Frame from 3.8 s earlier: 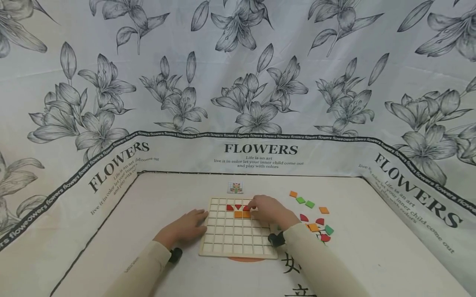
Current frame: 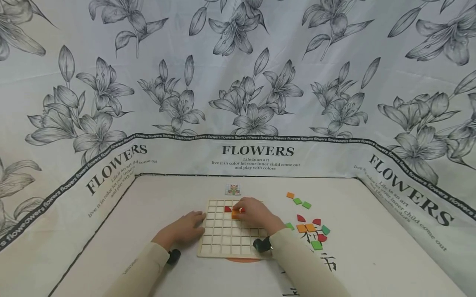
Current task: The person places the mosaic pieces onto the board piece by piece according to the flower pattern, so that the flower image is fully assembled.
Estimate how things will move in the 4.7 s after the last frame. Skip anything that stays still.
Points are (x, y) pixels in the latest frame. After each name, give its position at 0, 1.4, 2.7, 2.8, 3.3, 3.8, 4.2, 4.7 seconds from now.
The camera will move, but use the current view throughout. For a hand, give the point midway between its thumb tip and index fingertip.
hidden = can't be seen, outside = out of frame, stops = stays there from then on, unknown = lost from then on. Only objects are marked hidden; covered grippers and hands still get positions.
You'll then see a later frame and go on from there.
orange square tile: (236, 213) (227, 216) stops
teal quarter-circle tile: (279, 227) (279, 227) (279, 227) (279, 227) (279, 227) (279, 225) (280, 225) (275, 217)
right hand: (242, 212) (234, 216) (273, 211) (276, 212) (283, 222) (285, 226) (285, 228) (278, 220)

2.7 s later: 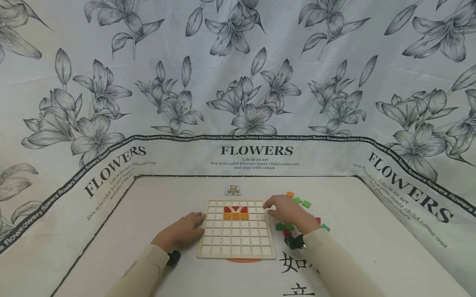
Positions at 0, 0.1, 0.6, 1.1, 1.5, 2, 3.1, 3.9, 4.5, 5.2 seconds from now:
teal quarter-circle tile: (280, 227) (280, 227) (280, 227) (279, 225) (280, 224) (275, 217) (236, 219) (227, 221) stops
right hand: (272, 211) (275, 212) (283, 222) (285, 226) (285, 227) (277, 220) (242, 217) (233, 217) (230, 219) (233, 222)

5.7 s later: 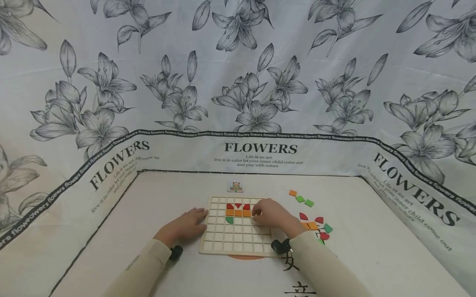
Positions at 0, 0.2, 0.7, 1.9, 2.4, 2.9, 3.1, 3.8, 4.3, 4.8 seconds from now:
orange square tile: (306, 225) hidden hidden (301, 220) (277, 217) (255, 218) (247, 219) (238, 219) stops
right hand: (260, 217) (270, 218) (294, 221) (305, 221) (282, 218) (259, 220) (251, 220) (244, 220) stops

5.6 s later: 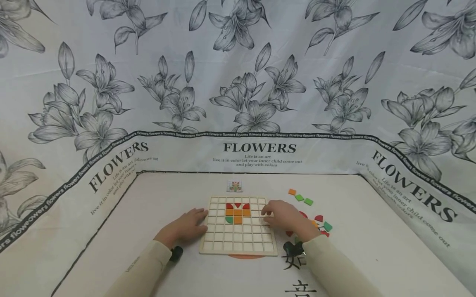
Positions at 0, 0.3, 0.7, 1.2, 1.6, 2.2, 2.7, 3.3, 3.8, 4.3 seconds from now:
teal quarter-circle tile: (327, 227) (327, 227) (327, 227) (327, 227) (327, 227) (326, 225) (322, 226) (322, 226) (320, 223) (311, 214)
right hand: (270, 217) (285, 215) (304, 216) (320, 218) (331, 224) (330, 226) (330, 227) (330, 225) (329, 225) (316, 216)

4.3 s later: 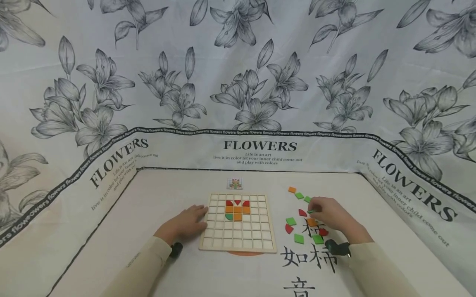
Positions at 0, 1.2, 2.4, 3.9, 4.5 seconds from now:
teal quarter-circle tile: (311, 212) (251, 215) (246, 217) stops
right hand: (315, 214) (258, 212) (253, 217) (272, 213) (291, 210)

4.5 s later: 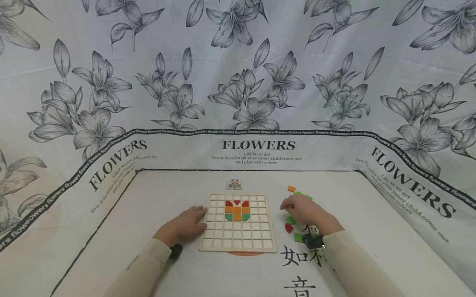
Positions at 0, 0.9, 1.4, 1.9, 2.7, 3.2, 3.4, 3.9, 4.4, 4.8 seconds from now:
light green square tile: (290, 220) (290, 219) (279, 216) (258, 218) (241, 225) (238, 225) stops
right hand: (290, 209) (298, 218) (286, 217) (265, 218) (248, 224) (245, 225) (245, 226) (246, 225) (269, 216) (292, 209)

